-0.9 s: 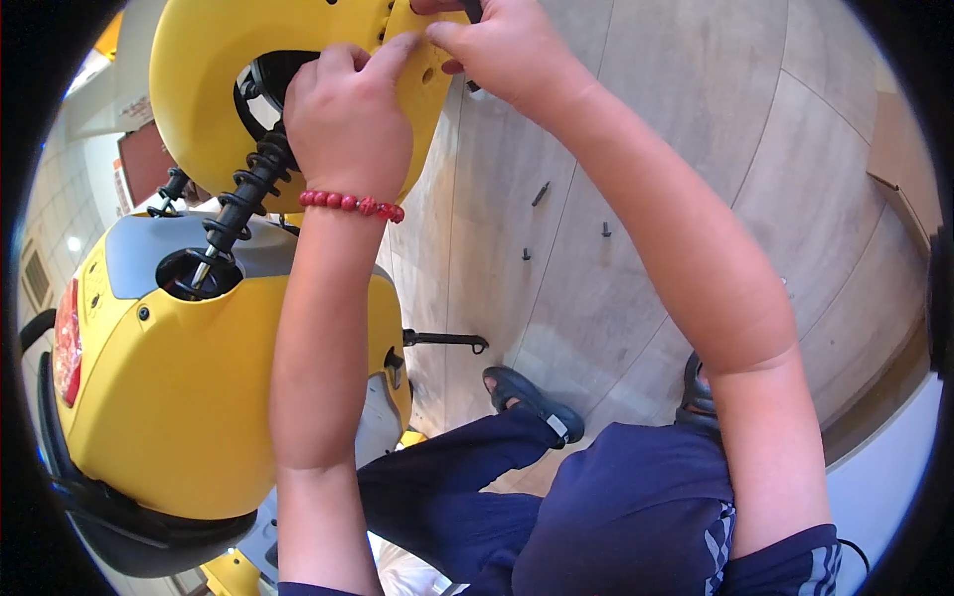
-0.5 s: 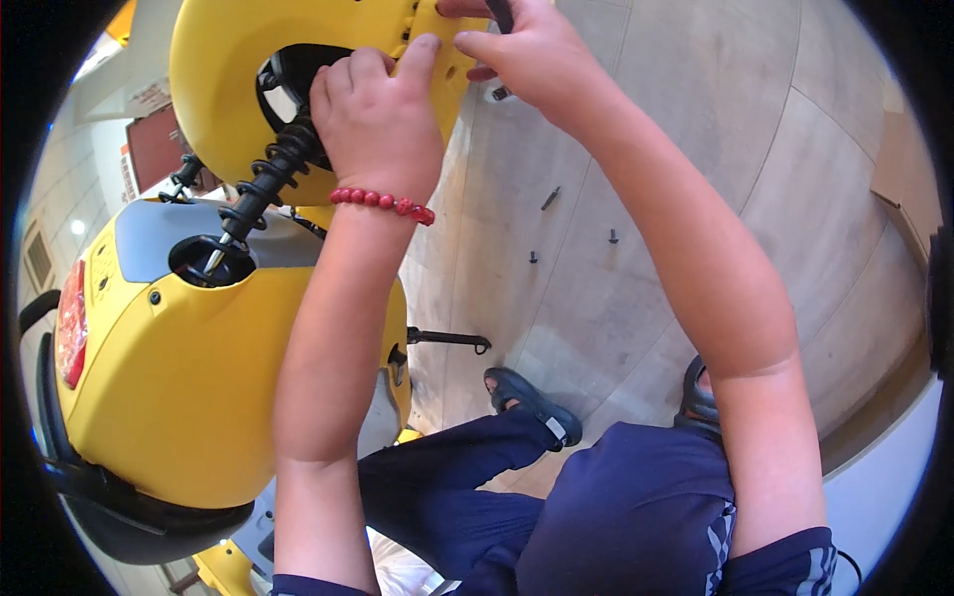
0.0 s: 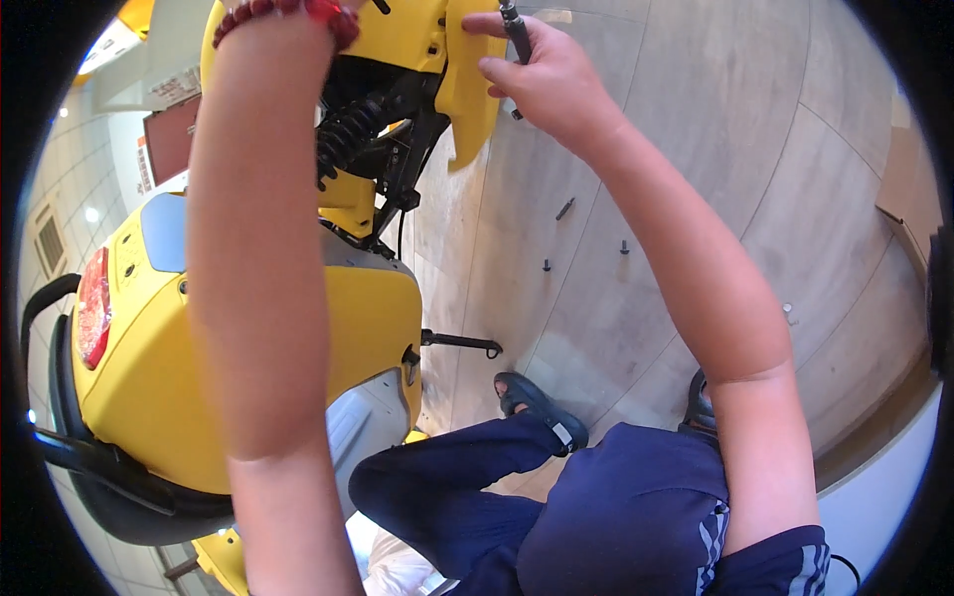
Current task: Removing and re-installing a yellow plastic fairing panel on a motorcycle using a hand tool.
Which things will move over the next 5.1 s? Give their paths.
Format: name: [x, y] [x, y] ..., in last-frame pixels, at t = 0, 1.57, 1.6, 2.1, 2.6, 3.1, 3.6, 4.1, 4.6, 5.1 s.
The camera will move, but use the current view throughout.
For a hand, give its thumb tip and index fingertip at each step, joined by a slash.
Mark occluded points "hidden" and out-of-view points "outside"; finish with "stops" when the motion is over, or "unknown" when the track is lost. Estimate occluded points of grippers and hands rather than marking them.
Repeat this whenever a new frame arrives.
yellow plastic fairing panel: [471, 74] [482, 103] [480, 106] [465, 117] [469, 115] [470, 112] [469, 110] [464, 108] [466, 109] [457, 121]
black-handled screwdriver: [520, 48] [548, 57] [549, 56] [554, 73] [584, 88] [657, 74] [639, 92] [616, 80] [587, 68] [544, 82]
left hand: outside [499, 188]/[485, 178] [494, 194]/[481, 182] [459, 204]/[443, 189] [460, 202]/[444, 188] [463, 203]/[447, 188] [457, 205]/[440, 190] [447, 211]/[429, 191] stops
right hand: [481, 58]/[471, 22] [500, 37]/[478, 11] [498, 35]/[477, 11] [505, 38]/[482, 15] [525, 36]/[508, 12] [619, 66]/[613, 54] [602, 86]/[595, 76] [574, 72]/[566, 67] [535, 34]/[526, 33] [491, 42]/[488, 47]

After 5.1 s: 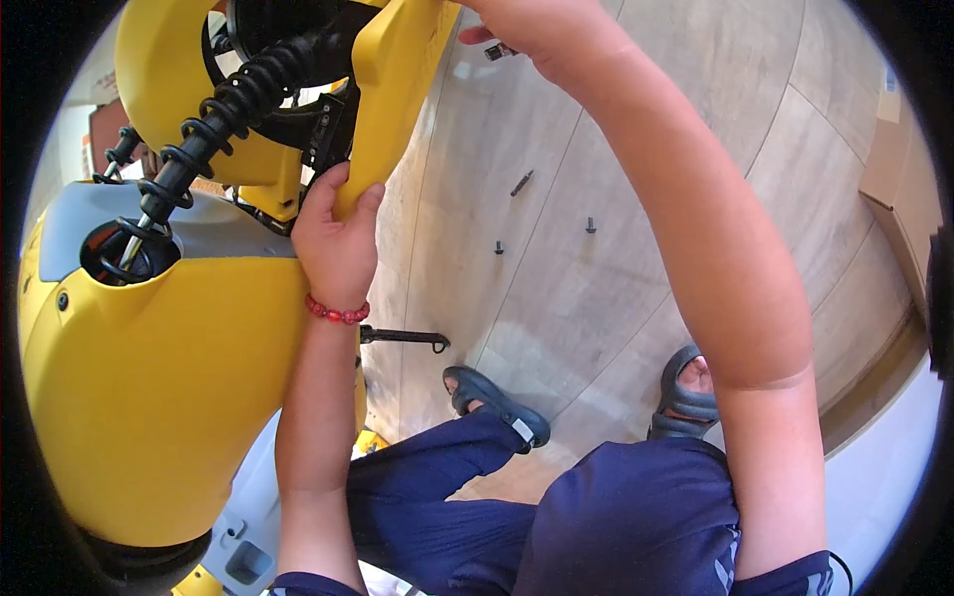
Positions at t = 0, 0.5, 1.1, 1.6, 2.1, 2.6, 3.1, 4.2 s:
yellow plastic fairing panel: [396, 66] [398, 66] [398, 68] [401, 72] [402, 74] [419, 78] [458, 92] [650, 46]
black-handled screwdriver: [511, 24] [511, 24] [512, 23] [511, 25] [510, 33] [512, 34] [559, 65] [771, 81]
left hand: [374, 186]/[354, 167] [376, 185]/[356, 167] [376, 191]/[356, 174] [379, 201]/[361, 181] [381, 207]/[359, 187] [406, 216]/[388, 192] [420, 223]/[409, 199] [563, 101]/[573, 92]
right hand: outside outside outside outside outside outside outside [762, 43]/[761, 53]

